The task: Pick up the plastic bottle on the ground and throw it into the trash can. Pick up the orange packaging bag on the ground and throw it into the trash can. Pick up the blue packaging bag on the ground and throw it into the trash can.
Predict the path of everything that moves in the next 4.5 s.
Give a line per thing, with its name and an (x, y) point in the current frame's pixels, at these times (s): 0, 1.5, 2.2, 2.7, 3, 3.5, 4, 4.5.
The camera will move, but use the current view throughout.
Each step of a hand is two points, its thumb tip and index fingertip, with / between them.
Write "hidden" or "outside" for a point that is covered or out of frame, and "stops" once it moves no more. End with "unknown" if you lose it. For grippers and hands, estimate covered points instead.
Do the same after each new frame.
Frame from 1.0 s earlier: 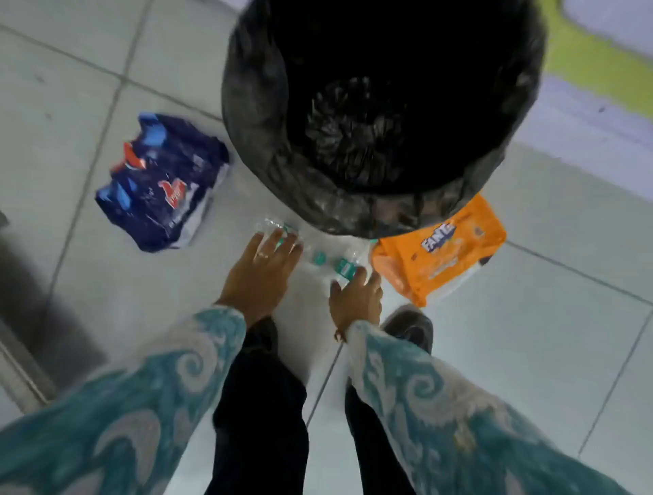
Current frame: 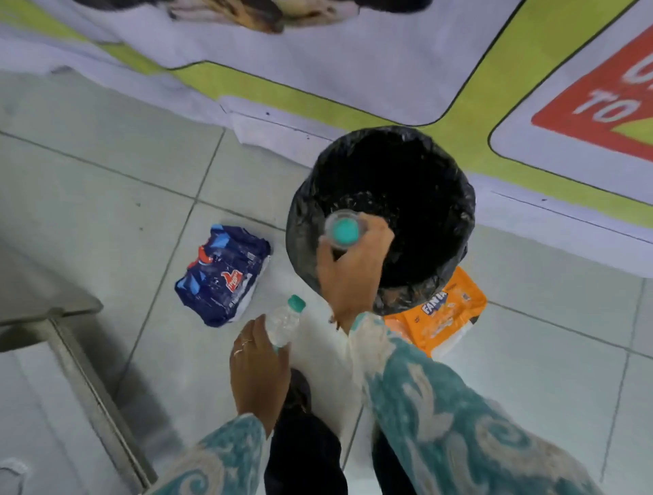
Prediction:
small clear plastic bottle with green cap: (345, 231) (387, 247) (387, 247) hidden hidden hidden hidden hidden
small clear plastic bottle with green cap: (283, 322) (346, 236) (346, 236) hidden hidden hidden hidden hidden
orange Fanta packaging bag: (441, 311) (441, 311) (495, 304) (365, 205) (360, 213) stops
blue Thums Up packaging bag: (223, 275) (223, 275) (223, 275) (223, 275) (223, 275) (223, 275) (255, 277) (339, 221)
left hand: (290, 353)/(266, 326) (386, 350)/(372, 335) (417, 314)/(399, 277) (315, 312)/(289, 279) (246, 305)/(229, 292) (261, 305)/(239, 275) (238, 301)/(240, 299) (331, 258)/(353, 252)
right hand: (326, 240)/(353, 218) (411, 324)/(417, 310) (506, 321)/(506, 310) (388, 253)/(396, 224) (296, 327)/(286, 299) (295, 343)/(298, 317) (272, 384)/(274, 338) (422, 198)/(431, 178)

